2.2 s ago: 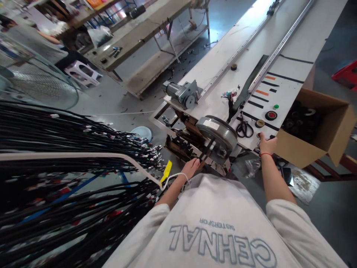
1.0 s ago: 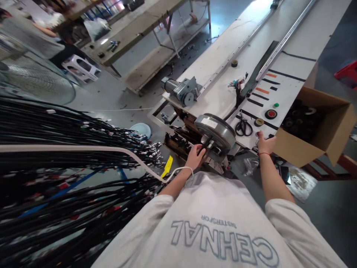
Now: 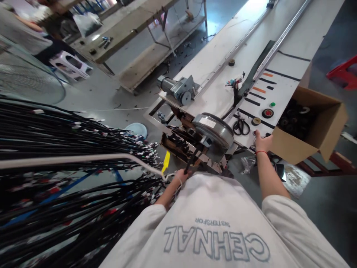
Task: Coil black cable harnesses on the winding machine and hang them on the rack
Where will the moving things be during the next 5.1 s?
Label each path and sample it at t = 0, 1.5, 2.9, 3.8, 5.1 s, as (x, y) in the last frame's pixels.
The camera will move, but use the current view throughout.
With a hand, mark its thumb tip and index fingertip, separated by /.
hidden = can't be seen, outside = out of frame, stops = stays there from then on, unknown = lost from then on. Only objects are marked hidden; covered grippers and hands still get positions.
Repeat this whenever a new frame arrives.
black cable harness: (190, 164) (192, 161) (199, 149) (192, 132) (205, 143)
black scissors: (240, 125) (240, 125) (240, 125) (233, 162) (240, 138)
left hand: (193, 171)/(189, 175) (186, 169)/(184, 173) (206, 139)/(204, 145) (197, 135)/(194, 131) (210, 143)/(210, 141)

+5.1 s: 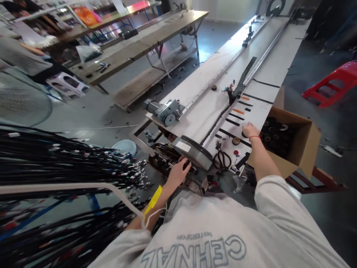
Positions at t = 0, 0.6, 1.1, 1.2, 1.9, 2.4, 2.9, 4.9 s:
black cable harness: (186, 165) (177, 178) (183, 173) (184, 170) (181, 166) (178, 165) (181, 161) (167, 191)
left hand: (191, 164)/(191, 162) (175, 187)/(169, 198) (182, 176)/(184, 178) (182, 172)/(184, 174) (177, 160)/(178, 168) (180, 165)/(182, 170) (181, 164)/(182, 168) (164, 200)/(160, 206)

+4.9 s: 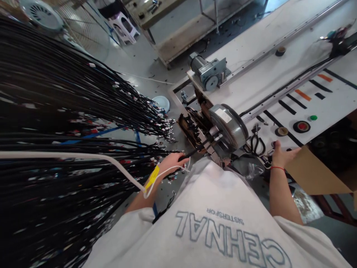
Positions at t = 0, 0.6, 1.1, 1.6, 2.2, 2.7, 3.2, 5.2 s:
black cable harness: (192, 153) (197, 149) (206, 139) (198, 145) (199, 143) (208, 139) (205, 144) (202, 148)
left hand: (189, 159)/(184, 162) (196, 152)/(193, 154) (207, 142)/(204, 143) (193, 150)/(192, 151) (197, 145)/(195, 149) (207, 140)/(207, 147) (208, 146)/(205, 148) (199, 154)/(195, 158)

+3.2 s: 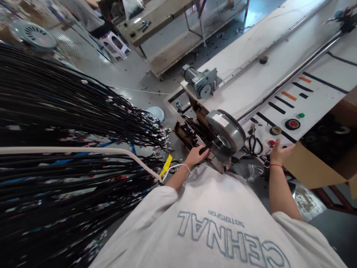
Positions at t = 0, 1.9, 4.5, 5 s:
left hand: (207, 151)/(205, 153) (199, 161)/(196, 165) (208, 158)/(207, 158) (208, 147)/(210, 150)

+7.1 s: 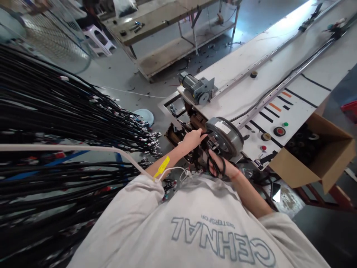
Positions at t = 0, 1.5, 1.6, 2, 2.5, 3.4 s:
black cable harness: (203, 136) (200, 158) (202, 162) (205, 161) (198, 132) (198, 132)
black scissors: (214, 162) (255, 152) stops
left hand: (206, 135)/(202, 135) (170, 173)/(178, 151) (159, 181)/(169, 162) (123, 162)/(126, 155) (168, 188)/(169, 174) (174, 194)/(173, 199)
right hand: (209, 150)/(210, 166) (204, 148)/(212, 154) (207, 147)/(214, 153) (213, 141)/(217, 147) (181, 183)/(181, 182) (177, 202)/(180, 207)

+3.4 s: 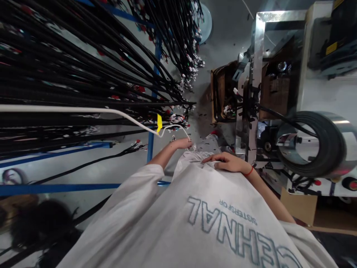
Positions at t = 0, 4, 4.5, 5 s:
left hand: (195, 144)/(193, 146) (207, 145)/(206, 146) (189, 129)/(187, 126) (227, 142)/(223, 144)
right hand: (213, 167)/(209, 170) (221, 148)/(216, 148) (239, 147)/(234, 141) (308, 182)/(306, 173)

